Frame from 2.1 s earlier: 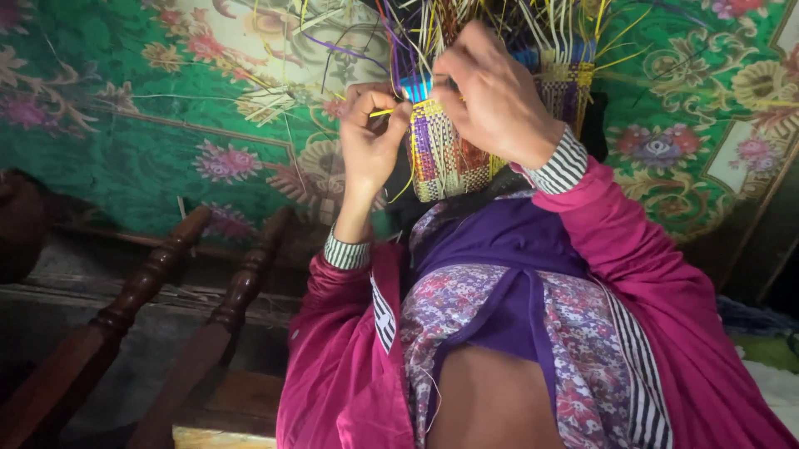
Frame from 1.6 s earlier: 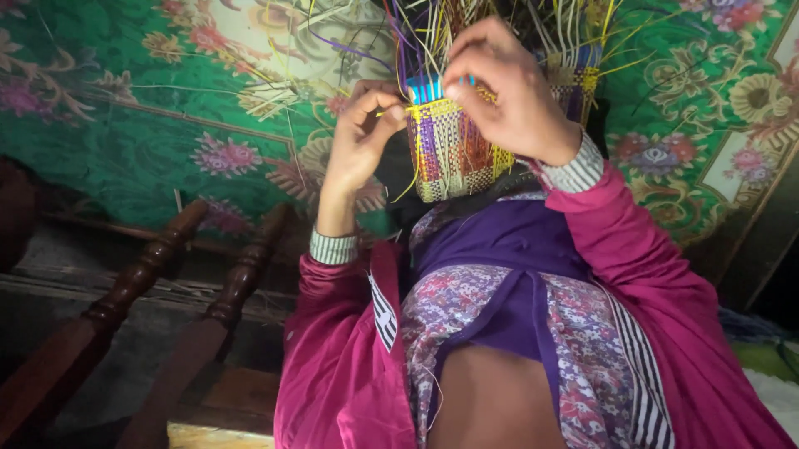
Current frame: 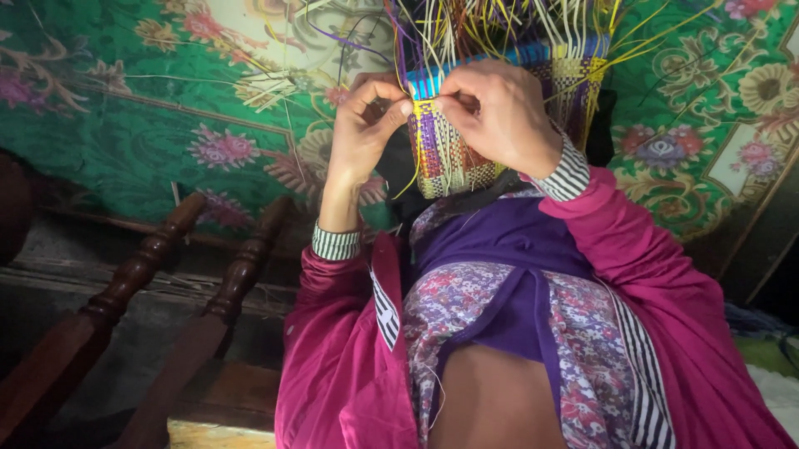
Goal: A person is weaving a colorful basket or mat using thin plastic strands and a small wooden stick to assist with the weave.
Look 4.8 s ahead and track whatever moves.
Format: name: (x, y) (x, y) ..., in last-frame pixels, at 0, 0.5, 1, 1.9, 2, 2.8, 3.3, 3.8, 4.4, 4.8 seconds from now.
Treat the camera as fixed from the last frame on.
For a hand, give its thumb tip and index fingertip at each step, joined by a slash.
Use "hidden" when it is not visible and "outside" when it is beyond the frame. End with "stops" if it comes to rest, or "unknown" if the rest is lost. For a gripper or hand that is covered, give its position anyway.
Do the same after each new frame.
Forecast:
left hand: (411, 102)/(403, 105) (415, 102)/(405, 102) (416, 113)/(408, 101) (415, 104)/(409, 96) (416, 103)/(410, 95) (422, 121)/(403, 106) (418, 109)/(406, 109) (418, 110)/(411, 104) (413, 102)/(411, 97) (408, 102)/(406, 95)
right hand: (443, 96)/(449, 104) (435, 97)/(443, 108) (433, 106)/(435, 100) (423, 97)/(423, 109) (420, 98)/(420, 111) (459, 98)/(452, 56) (469, 67)/(458, 60) (472, 78)/(474, 74) (468, 81)/(472, 81) (460, 83)/(467, 85)

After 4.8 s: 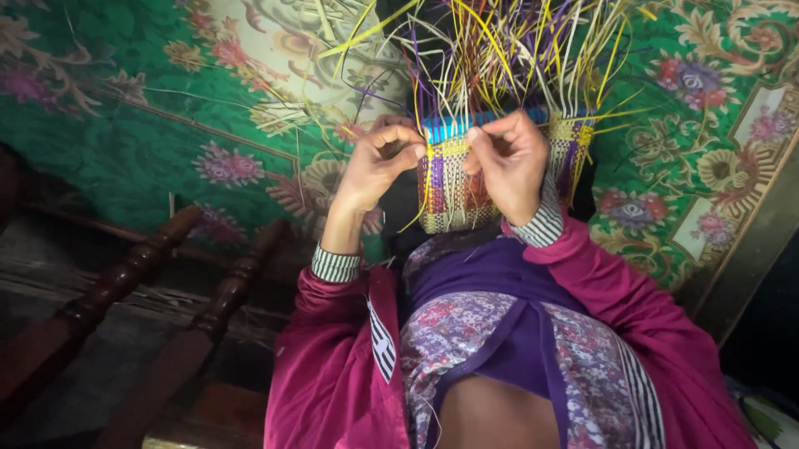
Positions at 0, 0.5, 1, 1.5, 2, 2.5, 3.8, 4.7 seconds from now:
yellow plastic weaving strand: (438, 147) (439, 151) (439, 147) (440, 150) (439, 150) (456, 148) (433, 150) (444, 146)
right hand: (472, 134)/(479, 136) (465, 155)/(454, 153) (459, 140)/(457, 148) (464, 146)/(455, 149) (464, 149)/(453, 149) (495, 143)/(490, 142) (442, 149)/(451, 145) (471, 142)/(475, 140)

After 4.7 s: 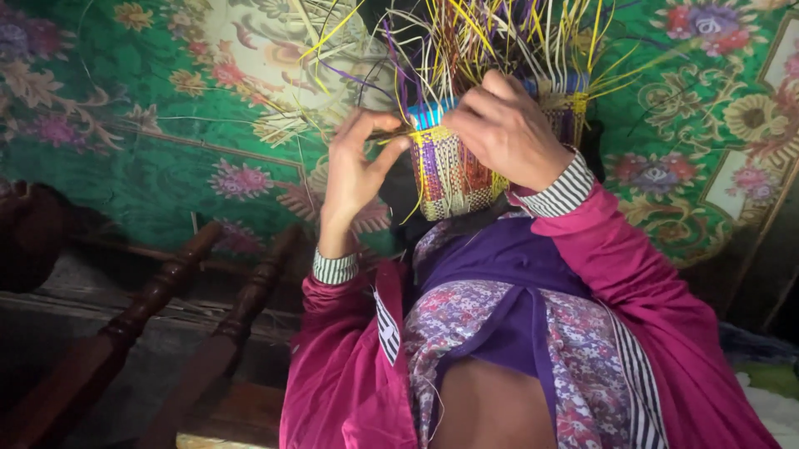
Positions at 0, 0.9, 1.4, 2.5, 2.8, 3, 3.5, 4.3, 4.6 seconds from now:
left hand: (405, 138)/(399, 132) (414, 137)/(406, 141) (413, 129)/(396, 144) (412, 133)/(401, 142) (407, 132)/(407, 137) (410, 131)/(404, 142) (410, 141)/(396, 153) (408, 127)/(403, 142) (413, 129)/(407, 141)
right hand: (451, 124)/(453, 122) (431, 134)/(448, 130) (439, 96)/(436, 94) (435, 101)/(436, 102) (457, 114)/(444, 114) (439, 132)/(432, 127) (434, 133)/(426, 137) (434, 122)/(434, 120) (432, 126)/(438, 121)

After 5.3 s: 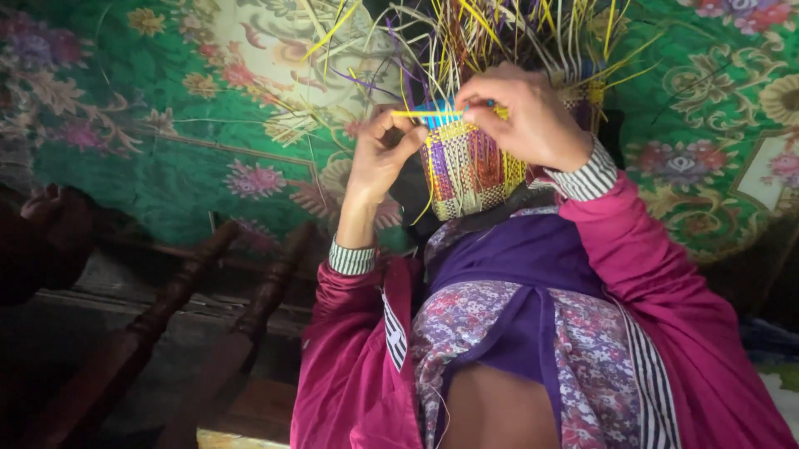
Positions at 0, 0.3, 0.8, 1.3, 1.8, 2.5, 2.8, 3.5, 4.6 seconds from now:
yellow plastic weaving strand: (427, 114) (422, 127) (433, 133) (432, 129) (433, 132) (434, 132) (432, 135) (424, 135) (420, 136)
right hand: (466, 113)/(457, 105) (462, 115)/(452, 115) (454, 123)/(448, 119) (452, 104)/(428, 95) (445, 103)/(430, 102) (441, 102)/(428, 112) (428, 103)/(426, 114) (455, 113)/(435, 128) (425, 99)/(397, 84)

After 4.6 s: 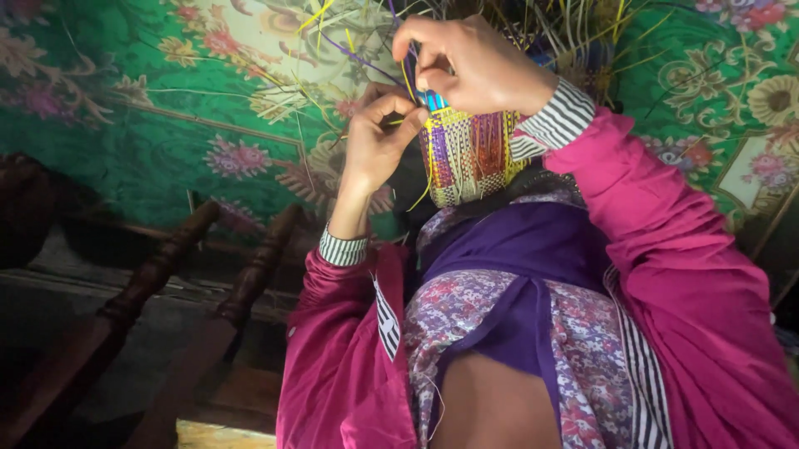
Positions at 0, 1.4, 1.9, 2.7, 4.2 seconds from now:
left hand: (425, 111)/(419, 122) (428, 133)/(411, 119) (428, 130)/(415, 113) stops
right hand: (430, 78)/(402, 60) (428, 86)/(418, 79) (432, 77)/(421, 85) (448, 85)/(443, 90) (442, 88)/(431, 99)

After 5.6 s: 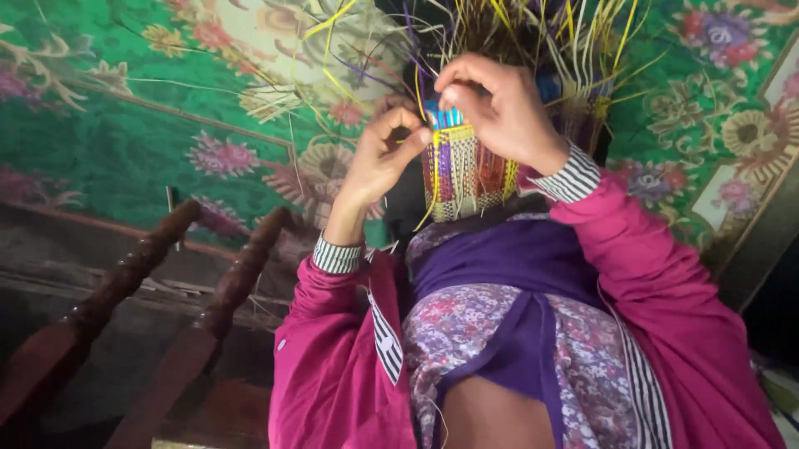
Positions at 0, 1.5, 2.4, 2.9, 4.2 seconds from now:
colorful woven basket: (507, 147) (526, 156) (490, 153) (503, 154) (504, 163)
yellow plastic weaving strand: (438, 133) (442, 131) (416, 104) (424, 104) (421, 117)
left hand: (429, 133)/(416, 142) (445, 143)/(422, 132) (422, 129)/(413, 124) (430, 135)/(424, 126) (433, 138)/(427, 127)
right hand: (445, 92)/(438, 89) (457, 82)/(446, 87) (442, 64)/(434, 53) (458, 62)/(447, 68) (457, 85)/(444, 90)

